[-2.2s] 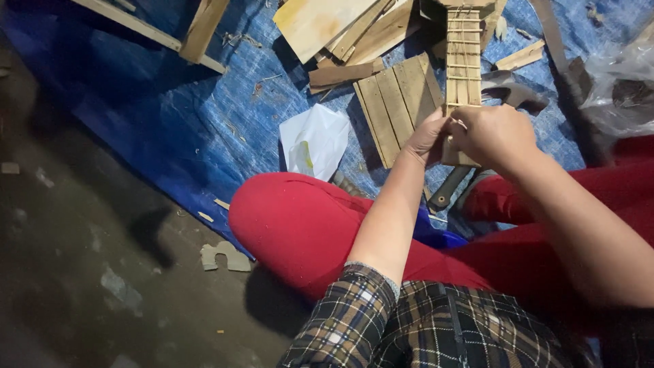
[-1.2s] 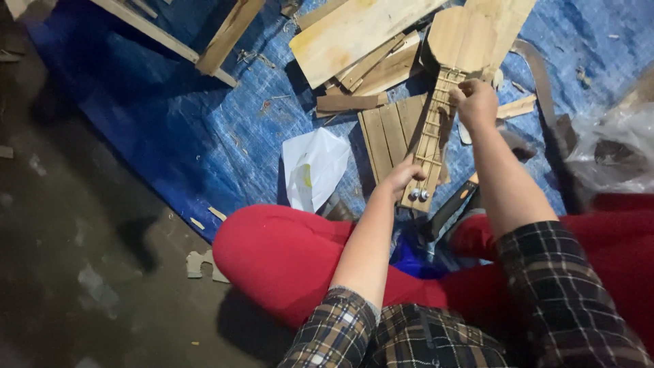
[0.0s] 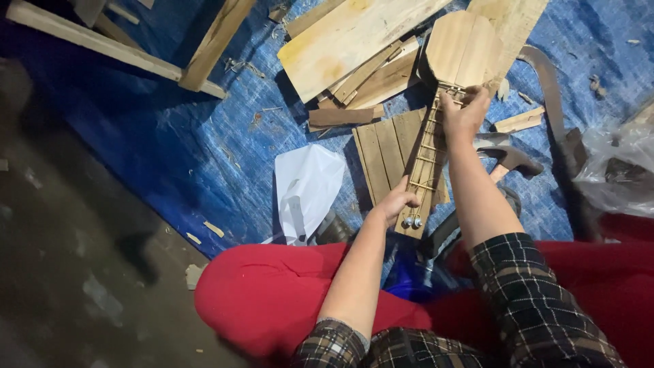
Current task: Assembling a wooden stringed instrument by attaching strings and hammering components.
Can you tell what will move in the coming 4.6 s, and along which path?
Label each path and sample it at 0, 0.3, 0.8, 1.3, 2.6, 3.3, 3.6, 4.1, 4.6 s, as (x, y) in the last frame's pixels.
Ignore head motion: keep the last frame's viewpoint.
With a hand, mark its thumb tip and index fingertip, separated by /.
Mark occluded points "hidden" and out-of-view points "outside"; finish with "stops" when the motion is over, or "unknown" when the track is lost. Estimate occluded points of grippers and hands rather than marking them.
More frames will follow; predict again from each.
right hand: (443, 93)/(470, 88) (440, 94)/(457, 92) (441, 98)/(453, 93) (447, 96)/(468, 93) (441, 98)/(456, 101) (450, 147)/(455, 149) (435, 145)/(447, 144) (436, 144)/(447, 141) (451, 140)/(452, 143)

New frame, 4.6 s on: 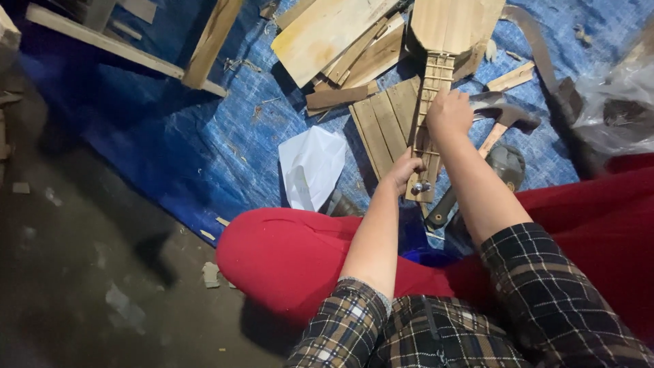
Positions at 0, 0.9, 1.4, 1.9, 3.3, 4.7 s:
small wooden stringed instrument: (437, 79) (437, 82) (441, 79) (443, 82) (440, 78) (421, 61)
left hand: (423, 170)/(424, 147) (424, 169)/(425, 148) (429, 165)/(427, 146) (428, 161)/(431, 147) (413, 143)/(422, 146) (385, 133)/(385, 137)
right hand: (443, 96)/(444, 98) (438, 115)/(438, 112) (443, 119)/(442, 115) (444, 132)/(449, 131) (438, 139)/(443, 136) (398, 125)/(404, 121)

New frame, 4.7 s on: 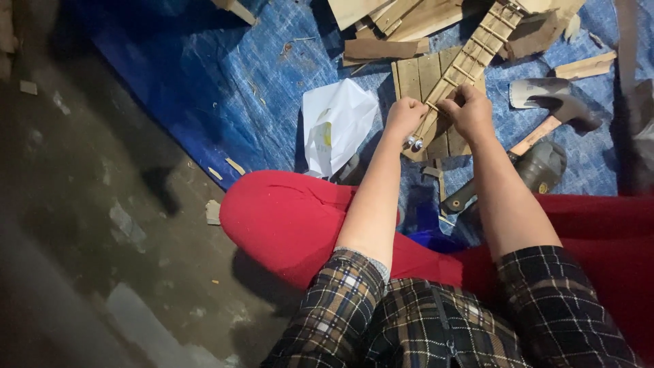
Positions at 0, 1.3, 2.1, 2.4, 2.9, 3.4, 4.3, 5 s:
left hand: (425, 109)/(423, 114) (417, 120)/(417, 125) (410, 116)/(405, 126) (404, 112)/(403, 120) (395, 113)/(394, 123) (385, 119)/(385, 128) (412, 135)/(406, 145) (409, 113)/(389, 116)
right hand: (442, 104)/(449, 101) (423, 90)/(428, 86) (439, 104)/(458, 63) (410, 126)/(427, 128) (410, 130)/(417, 129) (400, 131)/(412, 120) (400, 135)/(435, 116) (412, 135)/(432, 120)

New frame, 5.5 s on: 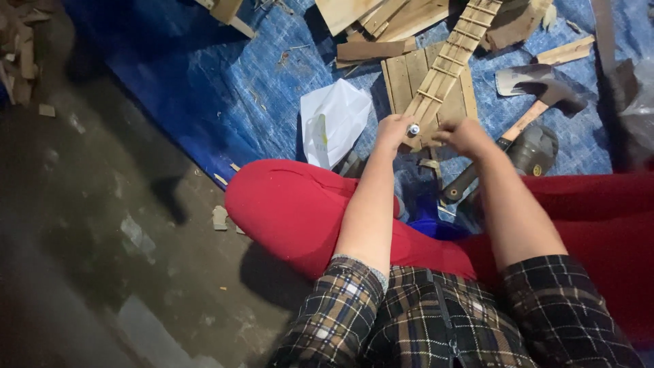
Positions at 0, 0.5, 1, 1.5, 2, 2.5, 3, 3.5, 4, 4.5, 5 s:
left hand: (415, 118)/(408, 119) (410, 91)/(408, 117) (408, 121)/(407, 125) (410, 121)/(405, 123) (416, 124)/(410, 124) (413, 123)/(406, 133) (408, 130)/(402, 127) (408, 125)/(404, 125) (393, 152)/(387, 155) (405, 147)/(405, 161) (421, 167)/(409, 163)
right hand: (433, 135)/(439, 135) (434, 96)/(438, 97) (396, 149)/(399, 155) (451, 136)/(448, 130) (442, 130)/(444, 130) (424, 144)/(433, 139) (438, 127)/(446, 122) (428, 138)/(429, 133) (398, 147)/(417, 137) (407, 141)/(426, 131) (416, 148)/(424, 145)

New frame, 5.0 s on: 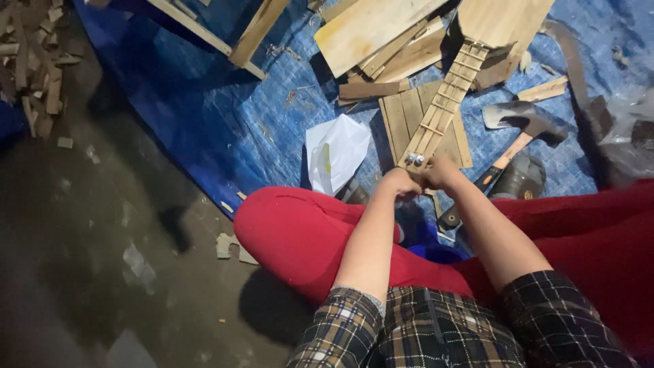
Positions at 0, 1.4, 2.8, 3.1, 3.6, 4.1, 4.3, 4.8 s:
left hand: (421, 195)/(409, 193) (396, 142)/(390, 162) (425, 148)/(419, 146) (430, 146)/(420, 147) (425, 151)/(428, 154) stops
right hand: (415, 178)/(422, 174) (399, 169)/(399, 176) (433, 143)/(440, 140) (433, 144)/(438, 141) (432, 146)/(436, 140) (429, 148)/(430, 142) (430, 144)/(432, 145) (429, 152)/(436, 149)

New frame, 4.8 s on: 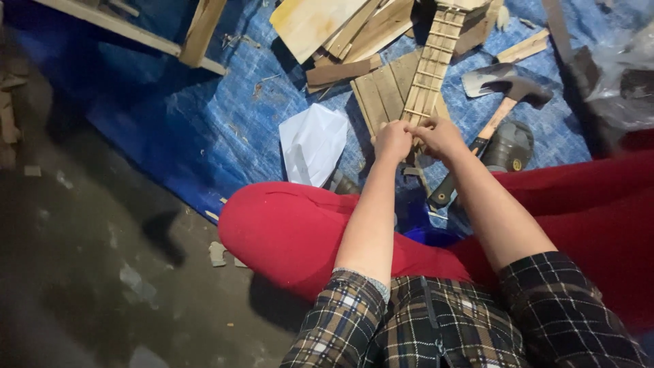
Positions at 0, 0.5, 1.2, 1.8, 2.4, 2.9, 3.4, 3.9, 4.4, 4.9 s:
left hand: (407, 134)/(413, 134) (411, 135)/(416, 140) (414, 146)/(412, 148) (415, 142)/(412, 140) (408, 137)/(408, 137) (406, 138)/(409, 135) (414, 128)/(414, 129) (411, 125)/(413, 127) (418, 130)/(417, 132) (423, 138)/(429, 134)
right hand: (413, 131)/(420, 127) (416, 138)/(418, 138) (416, 153)/(423, 156) (420, 142)/(420, 140) (413, 135)/(415, 139) (411, 129)/(414, 136) (418, 128)/(417, 133) (413, 119)/(416, 128) (420, 130)/(424, 129) (417, 139)/(427, 140)

